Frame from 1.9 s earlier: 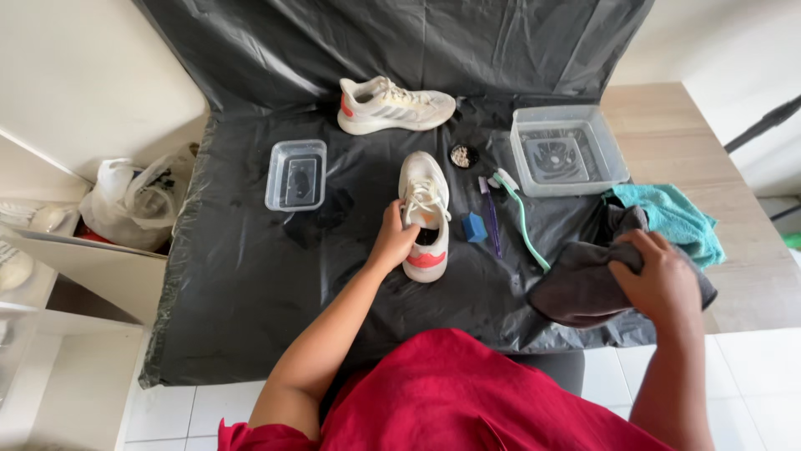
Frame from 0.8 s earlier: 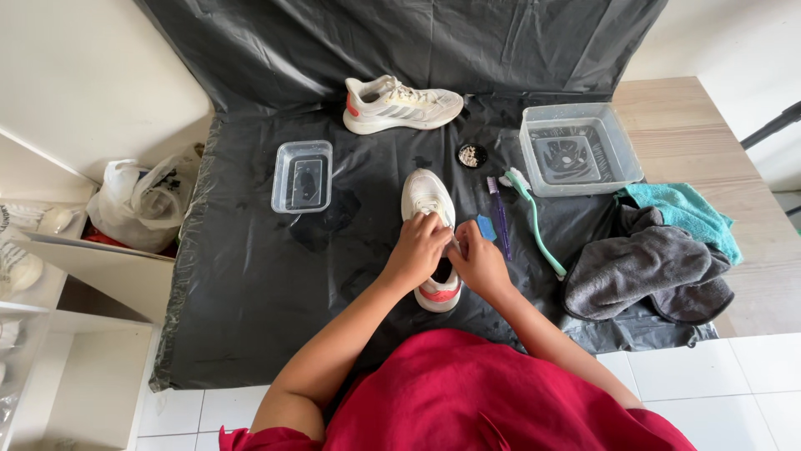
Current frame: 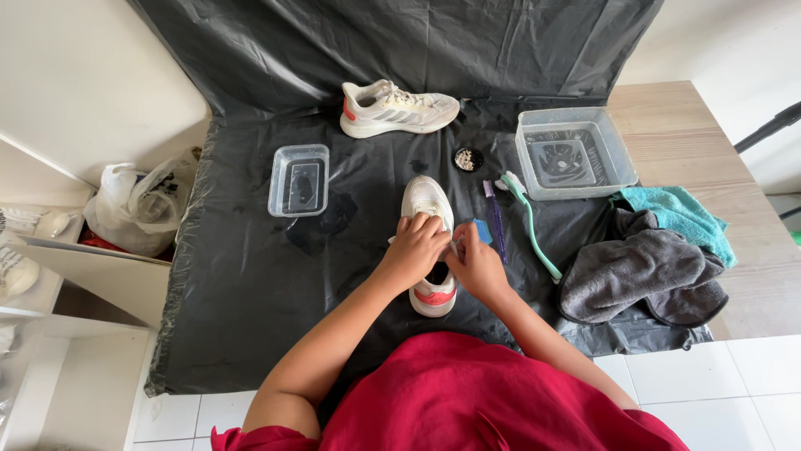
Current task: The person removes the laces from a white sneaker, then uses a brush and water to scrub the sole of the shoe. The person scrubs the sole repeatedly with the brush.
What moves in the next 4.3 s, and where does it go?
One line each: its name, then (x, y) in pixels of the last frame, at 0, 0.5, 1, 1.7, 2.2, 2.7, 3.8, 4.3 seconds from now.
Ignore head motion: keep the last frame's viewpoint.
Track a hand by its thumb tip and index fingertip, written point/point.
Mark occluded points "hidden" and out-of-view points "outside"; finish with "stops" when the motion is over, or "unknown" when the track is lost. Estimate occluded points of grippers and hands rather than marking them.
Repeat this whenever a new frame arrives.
left hand: (446, 251)/(445, 251) (428, 254)/(441, 251) (409, 244)/(395, 235) (411, 249)/(409, 254) (412, 250)/(409, 256) (407, 245)/(405, 250) (433, 237)/(436, 235) (437, 243)/(439, 238)
right hand: (449, 262)/(459, 245) (452, 258)/(460, 245) (429, 254)/(429, 242) (452, 240)/(455, 229) (424, 252)/(428, 253) (454, 247)/(460, 249) (442, 248)/(446, 237) (443, 249)/(448, 237)

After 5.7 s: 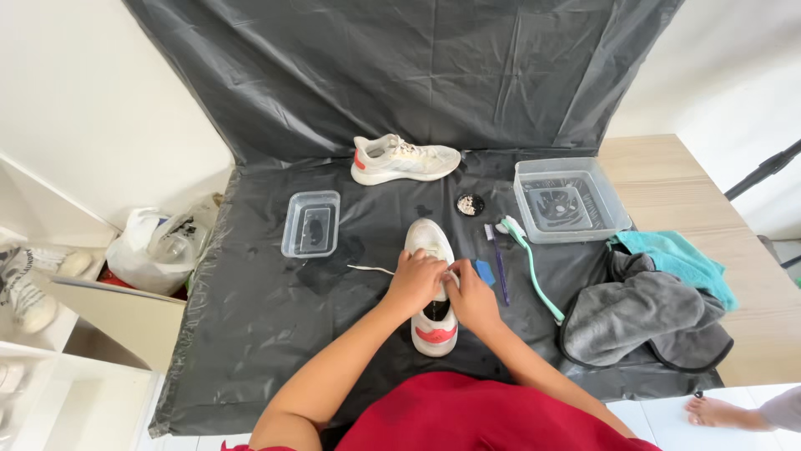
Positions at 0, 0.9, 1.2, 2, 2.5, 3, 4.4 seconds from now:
left hand: (439, 282)/(441, 284) (444, 289)/(447, 278) (443, 285)/(441, 283) (433, 269)/(432, 276) (426, 282)/(412, 271) (419, 288)/(412, 279) (422, 283)/(418, 278)
right hand: (448, 286)/(453, 280) (448, 289)/(454, 282) (448, 287)/(454, 282) (454, 288)/(457, 278) (436, 291)/(436, 277) (477, 281)/(472, 289) (427, 278)/(432, 272)

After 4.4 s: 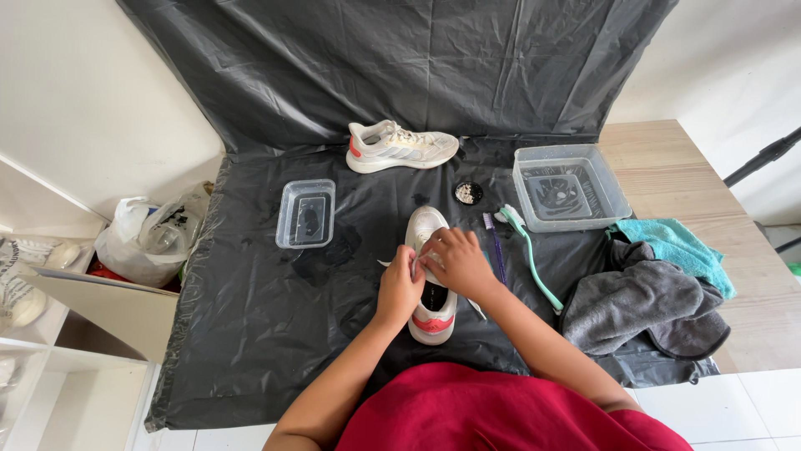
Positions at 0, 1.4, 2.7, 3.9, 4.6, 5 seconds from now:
white sneaker with red heel: (431, 272) (432, 273) (432, 272) (427, 231) (444, 243) (444, 239)
white shoelace: (427, 248) (451, 251) (424, 257) (430, 237) (440, 246) (424, 264)
left hand: (419, 272)/(415, 267) (440, 276)/(437, 269) (420, 288)/(417, 262) (421, 273)/(395, 243) (434, 279)/(412, 244) (437, 263)/(425, 237)
right hand: (424, 267)/(429, 261) (448, 281)/(452, 268) (419, 268)/(425, 264) (446, 254)/(455, 254) (441, 238)/(430, 243) (407, 256)/(408, 247)

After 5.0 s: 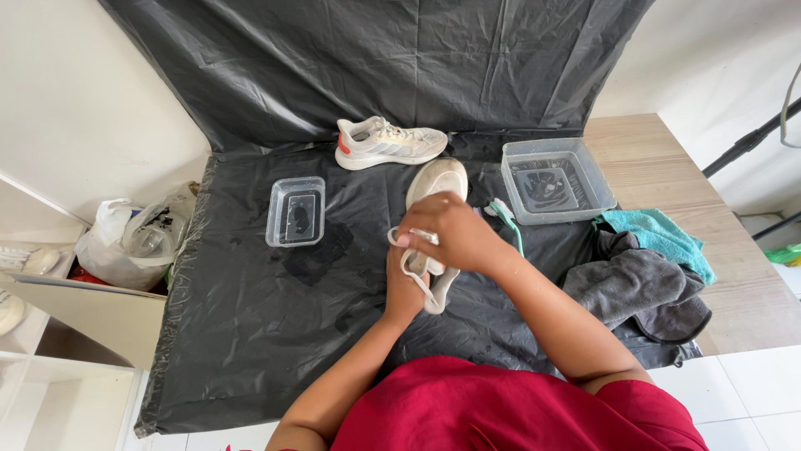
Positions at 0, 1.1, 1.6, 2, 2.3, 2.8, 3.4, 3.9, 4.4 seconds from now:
white sneaker with red heel: (434, 231) (426, 231) (419, 229) (417, 228) (404, 226) (417, 233) (422, 238) stops
white shoelace: (416, 254) (406, 250) (405, 246) (421, 229) (421, 228) (415, 237) (424, 235) (434, 232) (436, 230)
left hand: (428, 255)/(416, 229) (415, 265)/(406, 240) (406, 260)/(401, 240) (403, 260)/(400, 240) (397, 260)/(389, 242) (410, 269)/(401, 243) (410, 271)/(400, 245) (412, 267)/(405, 245) (404, 264)/(401, 244)
right hand: (399, 247)/(399, 239) (443, 249)/(442, 238) (449, 251)/(437, 243) (473, 237)/(471, 238) (514, 208)/(505, 214) (431, 250)/(439, 243) (441, 241)/(448, 243) (452, 239)/(456, 245) (472, 233)/(478, 237)

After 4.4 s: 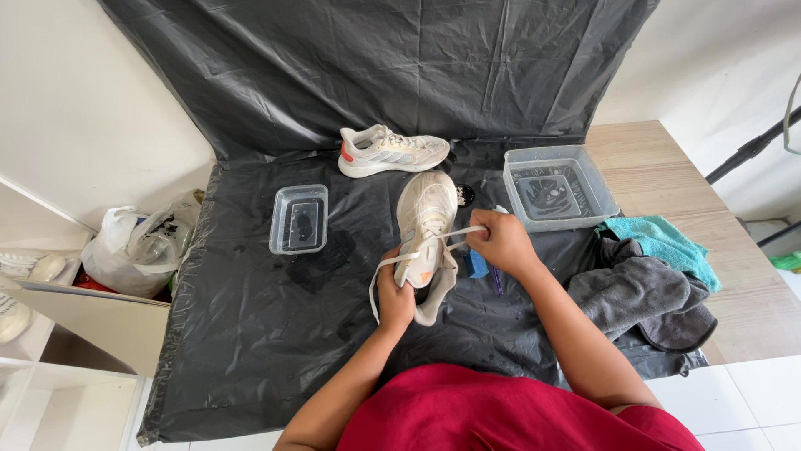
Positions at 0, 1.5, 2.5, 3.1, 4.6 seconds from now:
white shoelace: (438, 237) (435, 244) (421, 247) (415, 253) (447, 233)
left hand: (406, 271)/(403, 251) (412, 277)/(413, 256) (409, 279)/(408, 257) (411, 276)/(409, 256) (422, 283)/(415, 258)
right hand: (474, 240)/(480, 244) (446, 230)/(451, 246) (422, 246)/(428, 244) (410, 258)/(422, 244) (465, 201)/(457, 211)

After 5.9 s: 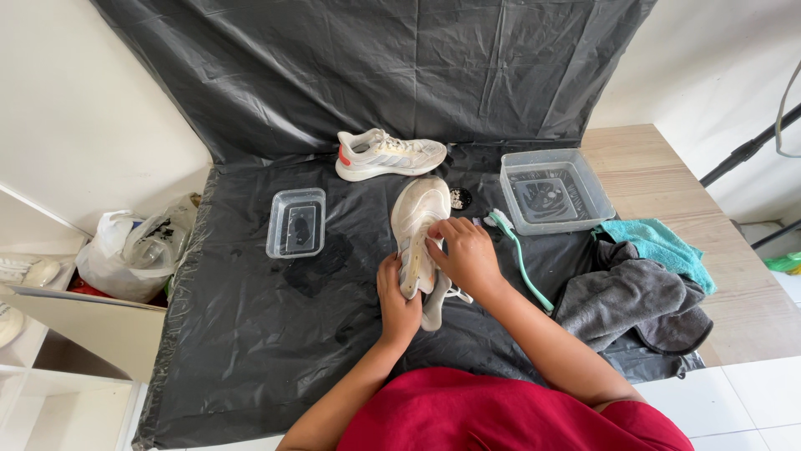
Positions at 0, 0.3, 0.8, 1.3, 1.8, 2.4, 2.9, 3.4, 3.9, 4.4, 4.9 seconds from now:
white sneaker with red heel: (422, 247) (421, 250) (421, 252) (421, 256) (412, 252) (406, 251) (414, 254) stops
white shoelace: (433, 244) (437, 250) (434, 239) (440, 238) (438, 239) (429, 246) (419, 241) (422, 239) (426, 241) (430, 237) (419, 236)
left hand: (412, 286)/(408, 264) (402, 284)/(404, 263) (398, 281)/(405, 265) (397, 284)/(405, 269) (391, 282)/(398, 266) (390, 286)/(395, 266) (399, 292)/(400, 268) stops
right hand: (431, 249)/(438, 247) (438, 247)/(441, 247) (441, 243)/(449, 244) (452, 218)/(453, 223) (465, 218)/(468, 212) (452, 254)/(455, 251) (411, 253)/(417, 249) (417, 241)/(425, 239) (433, 236)/(431, 229) (430, 214)/(444, 215) (411, 251)/(417, 239)

